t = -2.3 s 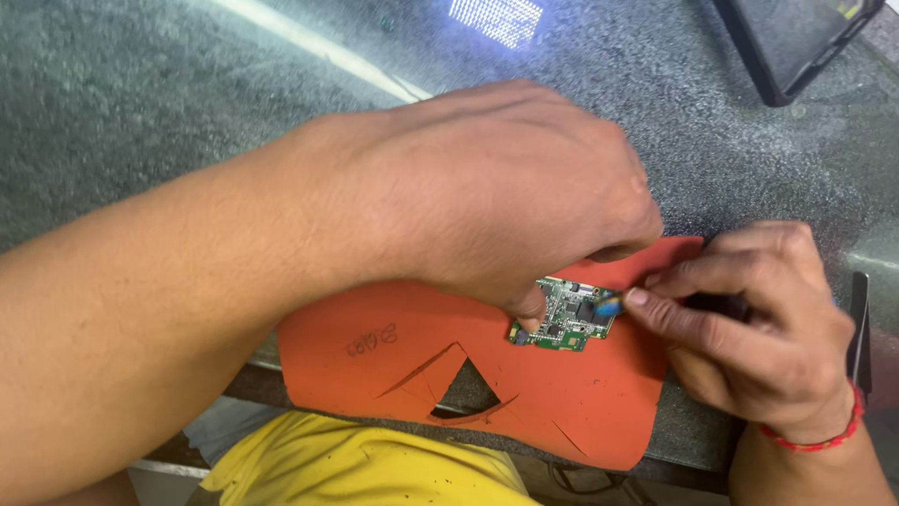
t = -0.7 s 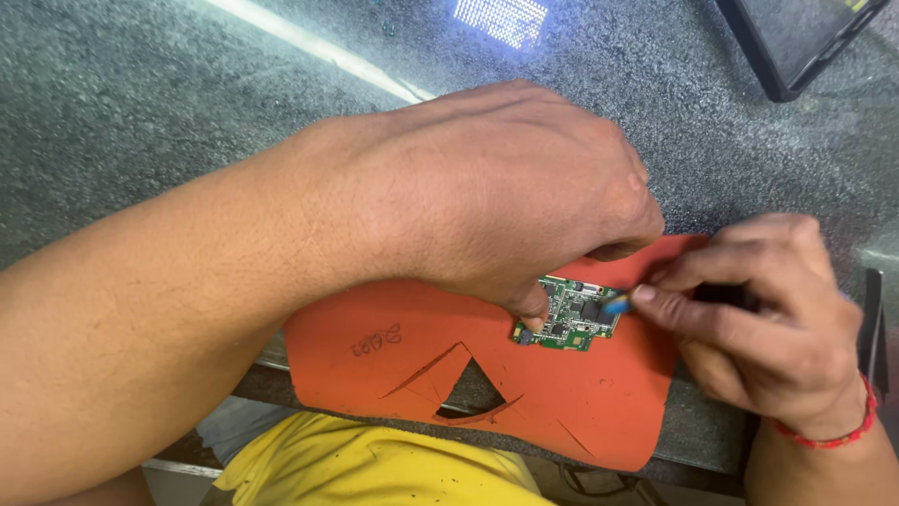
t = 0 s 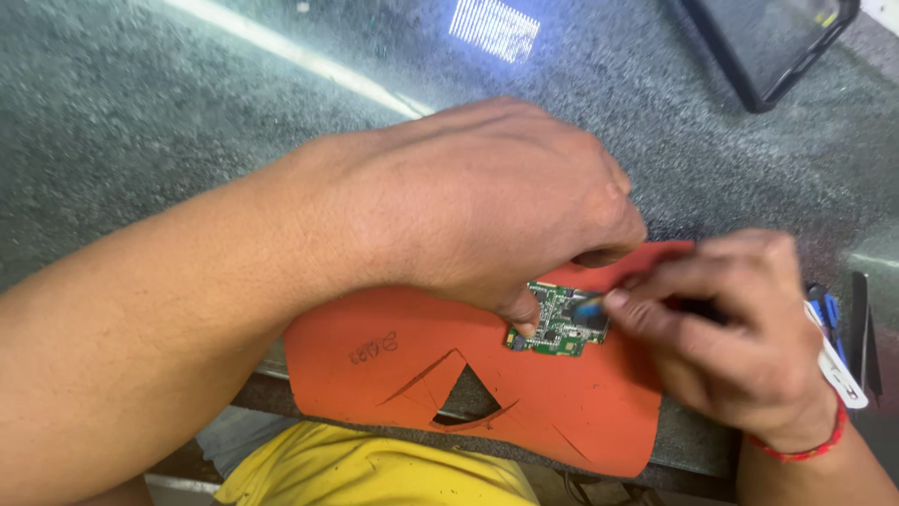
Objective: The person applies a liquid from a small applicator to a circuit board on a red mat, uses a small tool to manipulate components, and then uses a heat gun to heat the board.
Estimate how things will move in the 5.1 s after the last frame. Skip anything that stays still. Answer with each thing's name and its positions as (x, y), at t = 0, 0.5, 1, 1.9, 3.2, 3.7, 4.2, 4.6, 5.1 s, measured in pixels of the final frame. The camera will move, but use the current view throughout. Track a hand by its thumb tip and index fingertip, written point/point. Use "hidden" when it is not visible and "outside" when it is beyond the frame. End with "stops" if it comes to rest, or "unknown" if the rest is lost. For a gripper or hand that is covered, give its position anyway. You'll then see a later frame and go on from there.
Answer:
small brush with blue and yellow head: (598, 305) (594, 304) (579, 339) (601, 291) (591, 320) (547, 299) (599, 301) (595, 305) (579, 261)
small green circuit board: (556, 319) (558, 311) (568, 313) (566, 315) (569, 312) (573, 310) (579, 304) (599, 294) (600, 290)
left hand: (522, 327)/(586, 265) (507, 312)/(552, 245) (507, 318)/(556, 248) (509, 318)/(549, 250) (523, 307)/(572, 252) (507, 321)/(589, 257) (506, 336)/(600, 248) (528, 319)/(608, 242) (527, 309)/(624, 227)
right hand: (604, 328)/(609, 317) (600, 325)/(603, 322) (618, 358)/(595, 341) (618, 314)/(604, 300) (617, 324)/(615, 314) (588, 302)/(577, 282) (639, 300)/(641, 303) (628, 321)/(613, 307) (606, 300)/(583, 280)

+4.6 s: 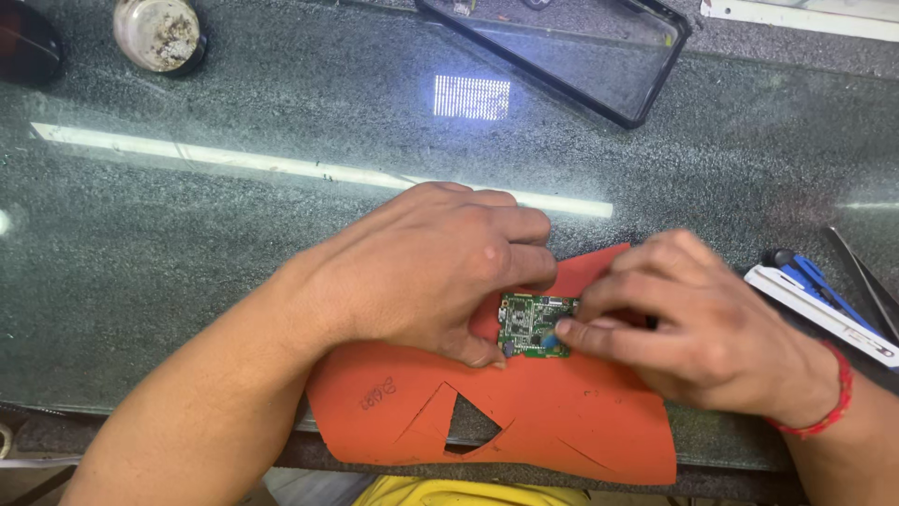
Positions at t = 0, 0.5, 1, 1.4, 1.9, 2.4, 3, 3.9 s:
small brush with blue and yellow head: (558, 335) (526, 301) (527, 304) (521, 334) (521, 312) (589, 301) (576, 347) (576, 343)
left hand: (489, 361)/(536, 281) (488, 352)/(546, 266) (490, 354)/(544, 267) (489, 351)/(548, 264) (485, 355)/(521, 279) (483, 352)/(522, 282) (483, 349)/(530, 275) (479, 354)/(527, 283)
right hand: (595, 342)/(570, 333) (564, 328)/(530, 317) (570, 324)/(542, 320) (573, 343)/(540, 333) (578, 319)/(546, 307) (620, 312)/(604, 306) (616, 346)/(605, 338) (604, 352)/(594, 336)

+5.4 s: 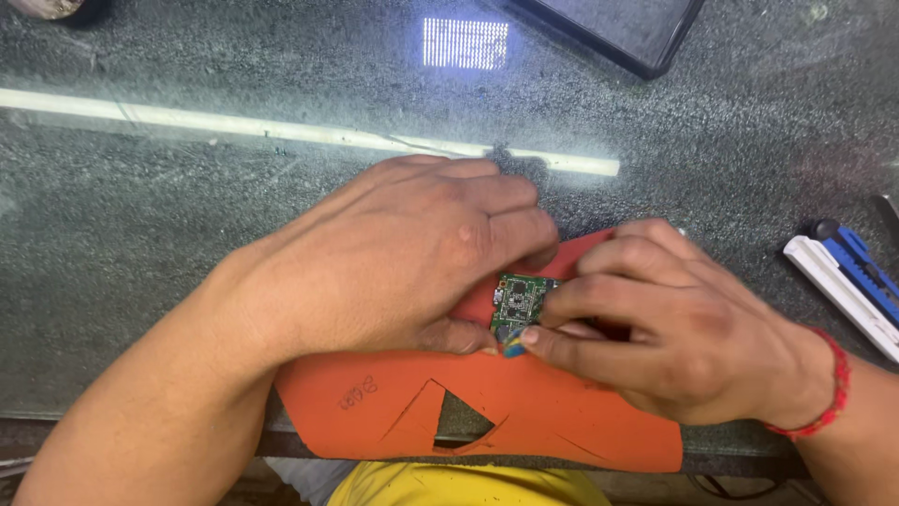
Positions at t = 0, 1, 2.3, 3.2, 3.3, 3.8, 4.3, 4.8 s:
small brush with blue and yellow head: (520, 343) (560, 325) (587, 299) (574, 317) (595, 304) (593, 318) (591, 299) (557, 294)
left hand: (474, 338)/(524, 254) (465, 335)/(525, 265) (468, 342)/(521, 269) (465, 343)/(528, 268) (471, 340)/(525, 271) (470, 342)/(534, 268) (475, 336)/(535, 263) (474, 335)/(515, 272)
right hand: (561, 354)/(545, 336) (600, 352)/(580, 334) (612, 309)/(603, 301) (604, 341)/(611, 333) (627, 310)/(616, 301) (614, 316)/(611, 307) (618, 307)/(607, 293) (590, 286)/(581, 282)

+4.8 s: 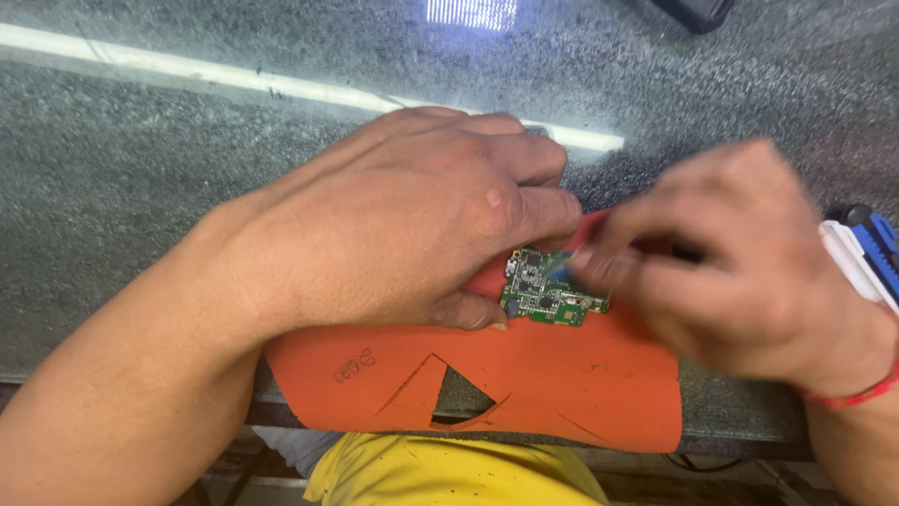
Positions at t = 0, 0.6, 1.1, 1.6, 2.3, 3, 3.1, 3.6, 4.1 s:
small brush with blue and yellow head: (567, 268) (566, 298) (583, 284) (581, 273) (583, 309) (571, 323) (611, 278) stops
left hand: (478, 308)/(527, 242) (478, 316)/(556, 237) (475, 309)/(548, 240) (475, 310)/(539, 238) (470, 315)/(537, 240) (474, 308)/(539, 237) (475, 314)/(537, 246) (477, 314)/(530, 251) (481, 315)/(538, 247)
right hand: (602, 261)/(595, 255) (589, 331)/(596, 321) (608, 317)/(618, 311) (607, 279)/(615, 286) (616, 343)/(615, 330) (618, 322)/(611, 317) (628, 300)/(649, 302) (617, 310)/(625, 314) (630, 306)/(618, 300)

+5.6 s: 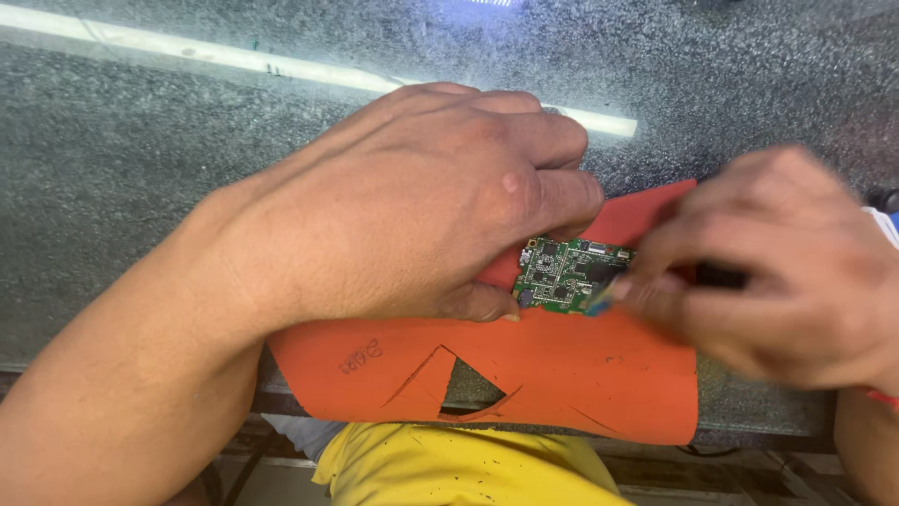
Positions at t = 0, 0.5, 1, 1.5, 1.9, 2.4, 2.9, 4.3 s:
small brush with blue and yellow head: (607, 299) (602, 225) (630, 244) (647, 237) (579, 271) (586, 251) (565, 252) (587, 274)
small green circuit board: (573, 275) (547, 280) (534, 307) (533, 311) (514, 299) (523, 285) (515, 294) (511, 298)
left hand: (487, 298)/(557, 219) (481, 331)/(521, 229) (492, 346)/(501, 268) (496, 359)/(463, 305) (478, 354)/(462, 304) (487, 344)/(479, 298) (481, 349)/(468, 305) (477, 354)/(442, 332)
right hand: (632, 328)/(636, 317) (646, 243)/(630, 228) (658, 253)/(631, 233) (670, 290)/(652, 253) (642, 309)/(613, 264) (649, 280)/(602, 241) (625, 275)/(585, 248) (619, 285)/(601, 285)

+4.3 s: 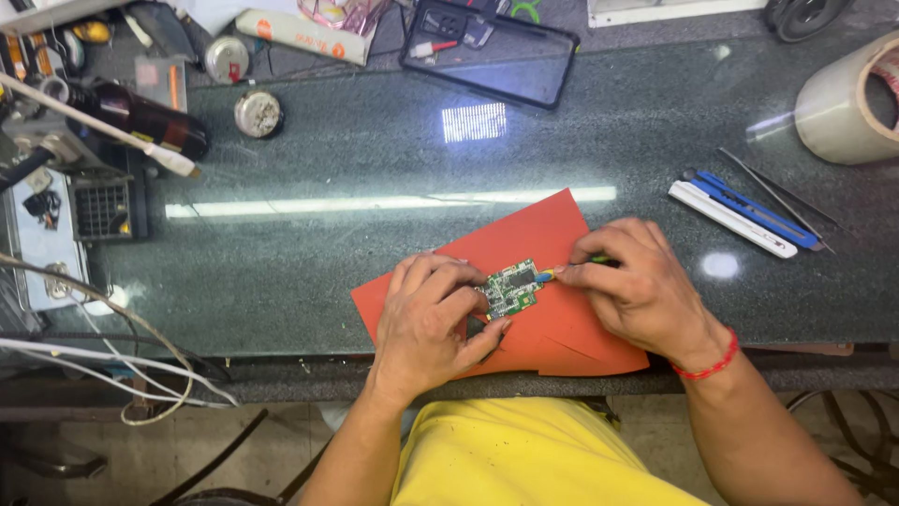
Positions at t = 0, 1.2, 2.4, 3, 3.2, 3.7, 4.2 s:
small brush with blue and yellow head: (556, 273) (543, 272) (532, 294) (544, 264) (531, 278) (542, 280) (542, 293)
right hand: (579, 276)/(564, 276) (574, 288)/(546, 275) (567, 290)/(545, 293) (561, 274)/(548, 274) (539, 294)/(535, 296) (559, 295)/(547, 297) (563, 288)/(550, 287)

